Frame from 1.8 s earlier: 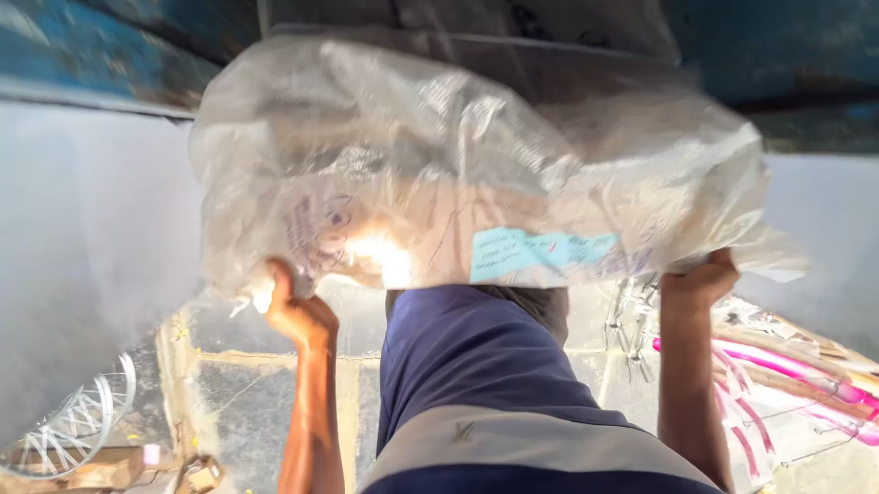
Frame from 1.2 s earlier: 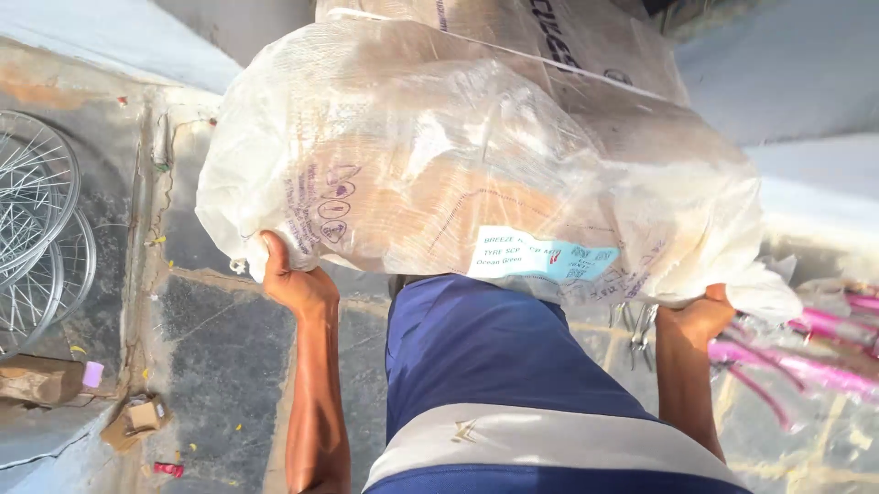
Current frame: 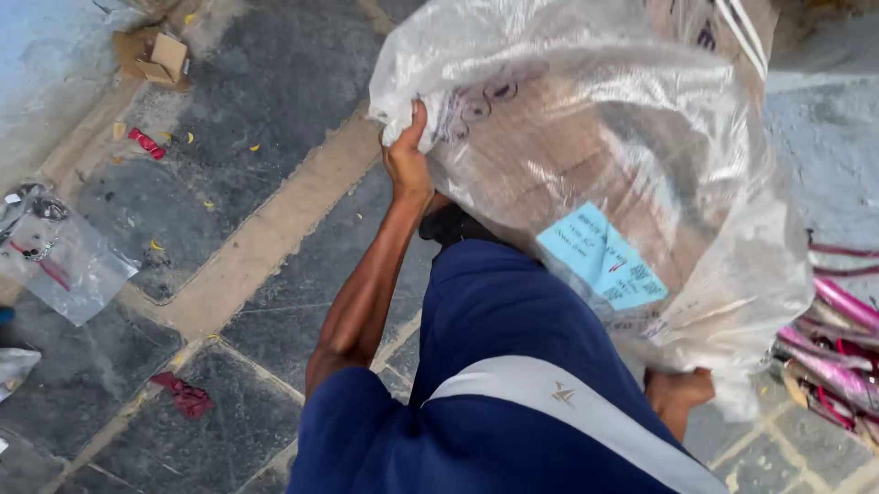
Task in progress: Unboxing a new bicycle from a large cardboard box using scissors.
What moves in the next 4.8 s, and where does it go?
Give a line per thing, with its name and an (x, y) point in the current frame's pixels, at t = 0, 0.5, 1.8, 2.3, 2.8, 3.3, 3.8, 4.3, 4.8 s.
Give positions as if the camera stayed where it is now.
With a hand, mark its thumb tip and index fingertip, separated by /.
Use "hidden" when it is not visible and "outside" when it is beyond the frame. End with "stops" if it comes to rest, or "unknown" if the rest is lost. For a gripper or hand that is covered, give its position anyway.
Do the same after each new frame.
large cardboard bicycle box in plastic sack: (604, 165) (491, 222) (358, 355) (340, 335) stops
left hand: (429, 117)/(436, 106) (281, 255)/(291, 235) (153, 445)/(136, 425) outside outside outside outside outside outside
right hand: (725, 357)/(721, 326) (597, 447)/(596, 418) outside outside outside outside outside outside outside

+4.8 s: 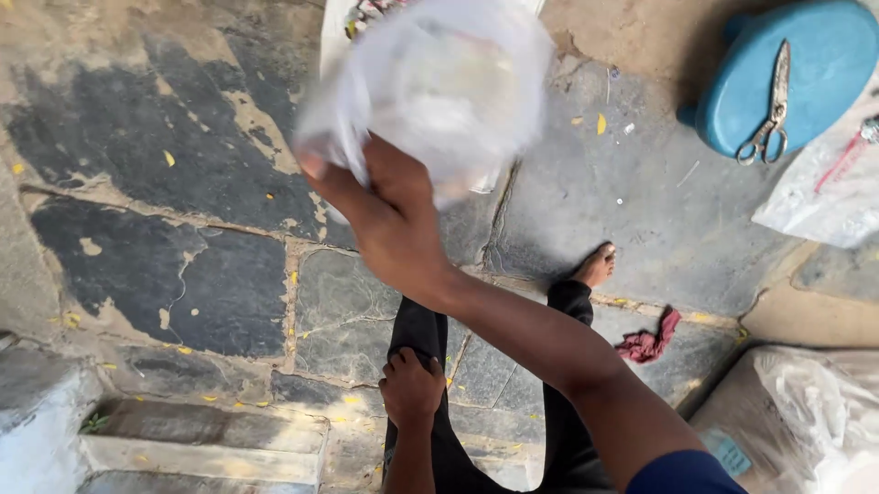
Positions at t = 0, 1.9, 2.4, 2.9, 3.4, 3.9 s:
large metal scissors: (772, 113) outside outside outside outside (840, 492)
white packing strap: (811, 483) (811, 483) (811, 483) (811, 483) (796, 482) outside
right hand: (316, 168)/(307, 172) outside outside outside outside outside

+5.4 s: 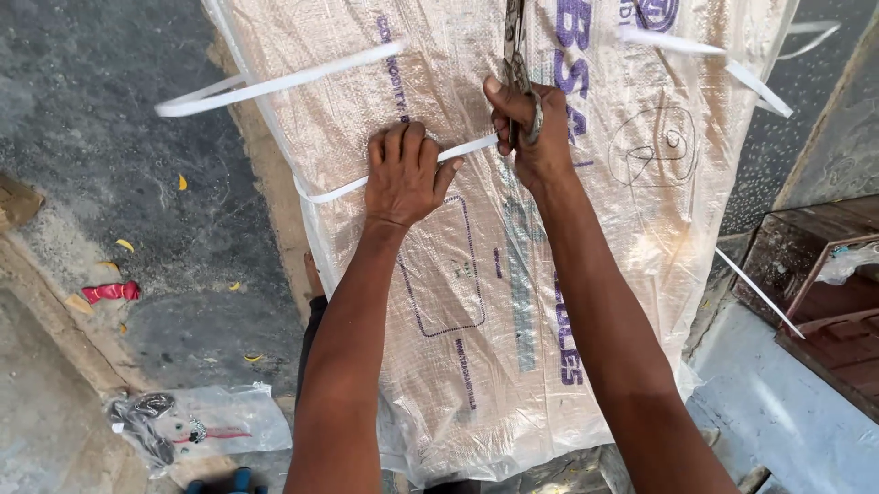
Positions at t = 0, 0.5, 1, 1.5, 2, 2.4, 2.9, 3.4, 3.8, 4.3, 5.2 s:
large metal scissors: (516, 75) (626, 407) outside outside outside outside outside outside outside outside outside
white packing strap: (460, 150) (292, 128) (213, 194) stops
left hand: (459, 161)/(430, 149) (351, 239)/(333, 183) outside outside outside outside outside outside outside outside outside

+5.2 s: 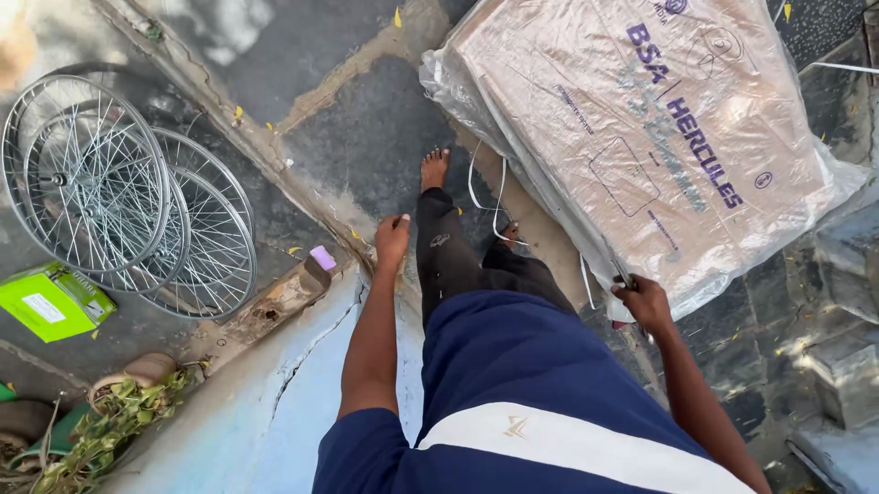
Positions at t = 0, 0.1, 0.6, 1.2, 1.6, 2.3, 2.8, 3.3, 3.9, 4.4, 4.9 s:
large cardboard bicycle box in plastic sack: (646, 144) (646, 144) (646, 144) (646, 144) (646, 144) (646, 144) (646, 144) (646, 144) (659, 122) (660, 126) (662, 141)
large metal scissors: (622, 272) (623, 248) (568, 198) outside outside outside outside outside outside outside hidden
left hand: (405, 216)/(403, 218) (404, 222)/(403, 222) (307, 204)/(308, 210) outside outside outside outside outside (761, 98)/(759, 92) (724, 135)/(715, 130) (692, 198)/(673, 199)
right hand: (615, 287)/(617, 281) (616, 262)/(623, 256) (559, 202)/(565, 199) outside outside outside outside outside outside outside outside

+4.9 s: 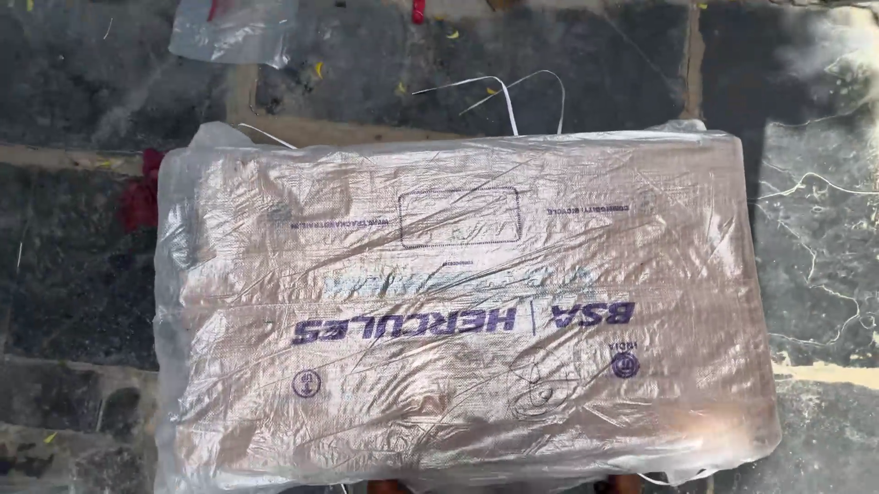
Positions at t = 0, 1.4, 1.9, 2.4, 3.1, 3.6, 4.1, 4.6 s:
large cardboard bicycle box in plastic sack: (460, 302) (493, 458) (469, 489) outside outside outside outside outside
left hand: (341, 301)/(351, 284) outside/(376, 488) outside outside outside outside outside unknown
right hand: (640, 461)/(627, 467) outside/(653, 493) outside outside outside outside outside unknown

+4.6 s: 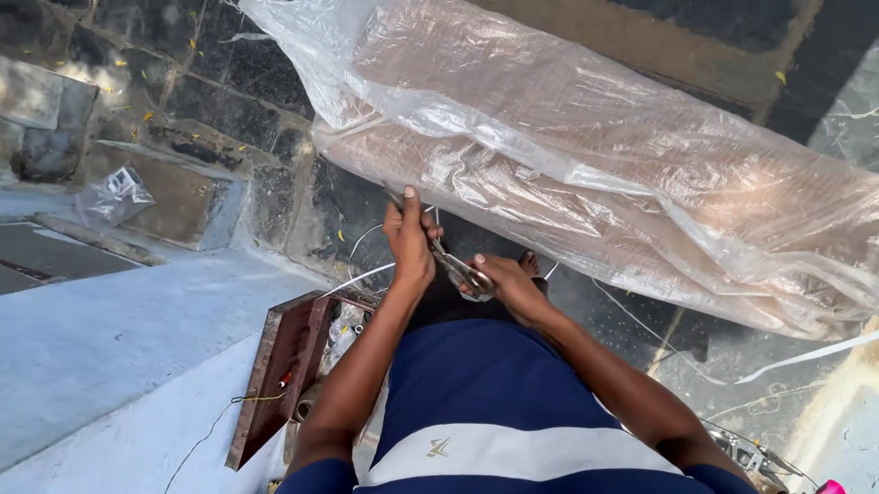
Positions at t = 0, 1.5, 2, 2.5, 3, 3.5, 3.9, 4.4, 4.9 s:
large cardboard bicycle box in plastic sack: (591, 158) (401, 64) (394, 61) (398, 64) (396, 52) (399, 52) (413, 59) (413, 67) (420, 73)
large metal scissors: (442, 254) (242, 62) (241, 38) (228, 54) (231, 43) (237, 32) (237, 29) (232, 33) (241, 35)
left hand: (415, 192)/(425, 206) (236, 12)/(239, 16) (233, 28)/(237, 33) (223, 7)/(245, 31) (243, 35)/(250, 35) (247, 31)/(253, 31) (248, 28)/(255, 27) (246, 27)/(252, 32) (257, 27)/(264, 33)
right hand: (475, 266)/(461, 265) (226, 72)/(256, 121) (228, 52)/(253, 89) (226, 34)/outside (238, 16)/(232, 1) (247, 11)/outside (360, 35)/(367, 33) outside/(256, 1) outside

